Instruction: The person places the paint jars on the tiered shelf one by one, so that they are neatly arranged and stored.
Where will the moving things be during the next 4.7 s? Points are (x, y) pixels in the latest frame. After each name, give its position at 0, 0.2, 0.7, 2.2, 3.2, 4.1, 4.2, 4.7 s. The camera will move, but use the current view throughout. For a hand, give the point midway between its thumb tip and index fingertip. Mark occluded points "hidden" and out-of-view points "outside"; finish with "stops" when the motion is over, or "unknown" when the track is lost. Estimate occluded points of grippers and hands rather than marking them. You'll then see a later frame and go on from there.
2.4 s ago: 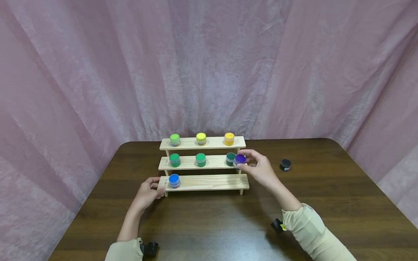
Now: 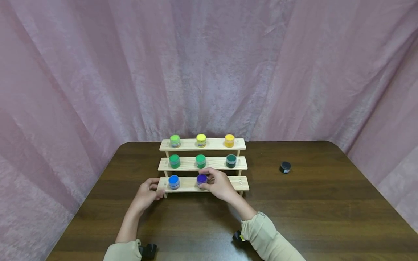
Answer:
right hand: (197, 179) (197, 179) (196, 180) (209, 161) (242, 146) (266, 147) (267, 148) (273, 148)

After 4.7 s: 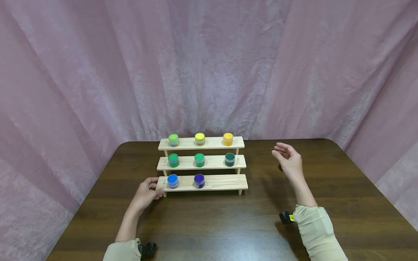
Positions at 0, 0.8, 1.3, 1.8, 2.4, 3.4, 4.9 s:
black paint jar: (284, 165) (284, 165) (284, 165) (284, 165) (284, 165) (285, 165) (282, 157)
right hand: (271, 146) (280, 148) (283, 153) (282, 157) (281, 162) (281, 162) (279, 153)

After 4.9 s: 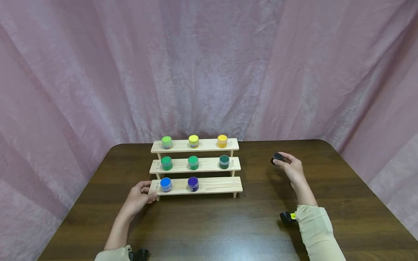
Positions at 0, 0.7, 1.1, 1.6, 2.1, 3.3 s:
black paint jar: (277, 159) (269, 156) (261, 157) (250, 161) (240, 166) (223, 183)
right hand: (274, 155) (266, 153) (258, 154) (246, 158) (236, 165) (219, 182)

